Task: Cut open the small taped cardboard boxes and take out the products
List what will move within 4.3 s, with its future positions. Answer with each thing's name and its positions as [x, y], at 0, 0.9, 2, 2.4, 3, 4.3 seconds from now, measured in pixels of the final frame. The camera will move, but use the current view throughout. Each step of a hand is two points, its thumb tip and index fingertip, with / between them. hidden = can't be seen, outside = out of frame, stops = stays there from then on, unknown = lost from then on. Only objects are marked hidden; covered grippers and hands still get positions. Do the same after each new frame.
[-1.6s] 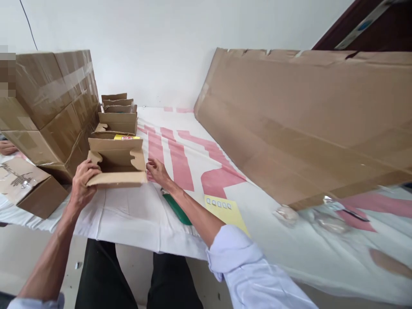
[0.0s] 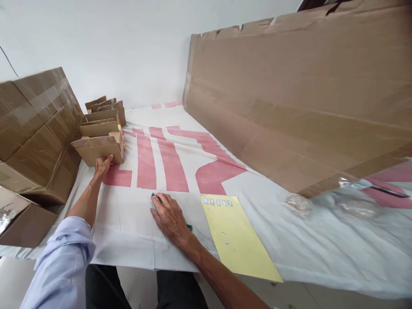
small taped cardboard box with black print: [19, 220] [19, 220] [106, 236] [112, 238] [134, 232] [124, 244]
green utility knife: [171, 212] [171, 212] [165, 209] [159, 220] hidden hidden
left hand: [112, 155]/[111, 157] outside [78, 265]/[75, 216] [86, 271]/[86, 223] [102, 289]/[81, 228] [130, 292]/[103, 246]
right hand: [154, 208]/[148, 201] [153, 211]/[149, 205] [157, 216]/[153, 209] [136, 237]/[135, 212] [167, 214]/[160, 203] [112, 248]/[112, 248]

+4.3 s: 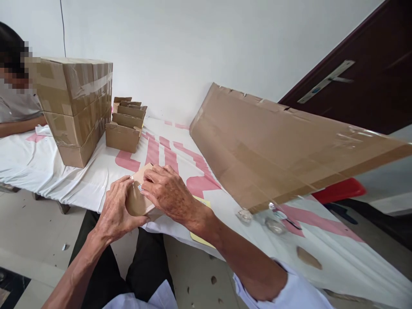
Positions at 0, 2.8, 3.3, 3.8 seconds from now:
right hand: [140, 188]/[140, 189] [214, 201]/[212, 205] [216, 201]/[212, 204] [214, 203]/[210, 206]

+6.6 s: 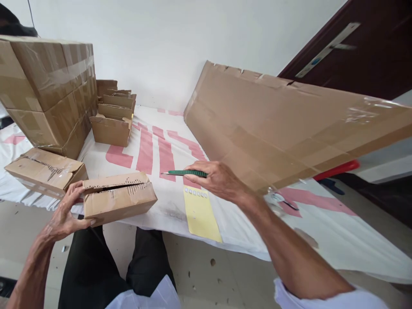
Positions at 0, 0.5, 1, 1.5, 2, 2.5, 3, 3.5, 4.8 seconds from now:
green utility knife: [189, 173] [164, 184] [158, 194] [161, 194] [165, 198] [166, 196] [162, 196] [162, 193] hidden
left hand: [92, 215]/[91, 187] [92, 218]/[90, 188] [94, 210]/[95, 189] [96, 211]/[97, 186] [102, 204]/[98, 187] [102, 207]/[98, 188] [104, 206]/[102, 186] [109, 203]/[102, 192] [144, 207]/[141, 185]
right hand: [183, 173]/[181, 174] [152, 185]/[147, 178] [145, 191]/[142, 185] [145, 194]/[145, 183] [148, 193]/[143, 189] [150, 196]/[144, 196] [152, 194]/[148, 193] [149, 186]/[142, 190] [147, 186]/[149, 184]

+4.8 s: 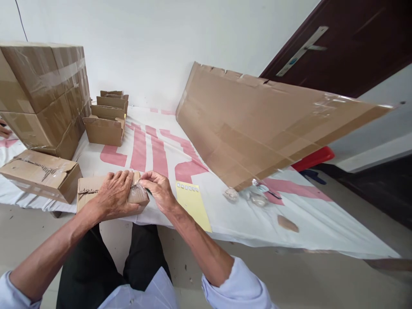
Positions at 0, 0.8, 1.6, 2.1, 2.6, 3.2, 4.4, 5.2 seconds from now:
green utility knife: hidden [154, 190] [154, 180] [160, 174] [154, 197] [153, 185] [151, 188] hidden
left hand: [138, 203]/[134, 183] [128, 187]/[127, 183] [124, 179]/[121, 186] [120, 181]/[120, 187] [128, 182]/[121, 186] [129, 184]/[122, 187] [127, 178]/[122, 184] [127, 178]/[123, 184]
right hand: [139, 182]/[142, 180] [147, 178]/[147, 182] [149, 182]/[157, 185] [153, 179]/[165, 180] [147, 183]/[143, 177] [137, 182]/[136, 186] [140, 188]/[135, 187] [133, 186]/[133, 189]

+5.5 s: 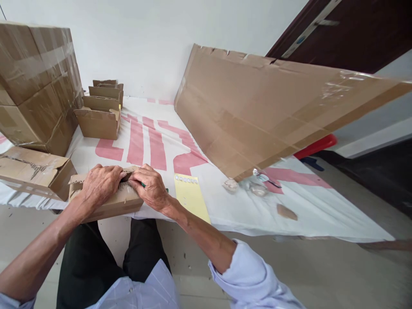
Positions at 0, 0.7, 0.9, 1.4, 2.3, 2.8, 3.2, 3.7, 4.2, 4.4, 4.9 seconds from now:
red snack packet: hidden hidden [108, 196] [108, 196] [108, 196] [108, 196] [113, 197] [116, 187] [133, 163] [128, 160] [104, 125]
left hand: [122, 172]/[118, 180] [116, 165]/[111, 172] [114, 163]/[113, 169] [99, 168]/[104, 161] [75, 213]/[82, 212] [92, 220]/[83, 187] [96, 220]/[82, 185] [99, 216]/[80, 181] [95, 182]/[84, 153] [98, 171]/[94, 145] [93, 139]/[84, 128]
right hand: [128, 179]/[128, 186] [132, 194]/[129, 190] [134, 202]/[133, 210] [137, 215]/[134, 218] [140, 216]/[133, 221] [126, 198]/[123, 206] [125, 188]/[123, 191] [125, 171]/[125, 177] [146, 140]/[150, 148] [147, 140]/[148, 146] [139, 123]/[126, 123]

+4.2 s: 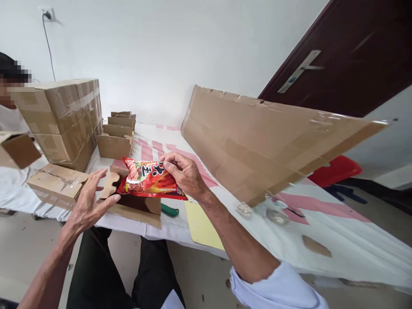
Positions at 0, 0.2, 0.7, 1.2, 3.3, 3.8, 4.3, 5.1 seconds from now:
small taped cardboard box with black print: [132, 201] [129, 200] [129, 200] [129, 200] [131, 196] hidden hidden [115, 158]
green utility knife: [169, 210] [169, 210] [169, 210] [169, 210] [169, 210] [169, 210] [169, 210] [159, 204]
red snack packet: [151, 179] [147, 176] [130, 149] [129, 157] [117, 155] [119, 152] hidden hidden
left hand: [118, 193]/[110, 169] [124, 183]/[118, 163] [122, 159]/[114, 150] [122, 160]/[115, 157] [112, 145]/[109, 146] [113, 137]/[108, 137] [138, 179]/[130, 183] [132, 175]/[123, 178]
right hand: [162, 161]/[164, 168] [164, 161]/[164, 166] [157, 149]/[145, 148] [138, 154]/[142, 159] [145, 188]/[140, 181] unknown

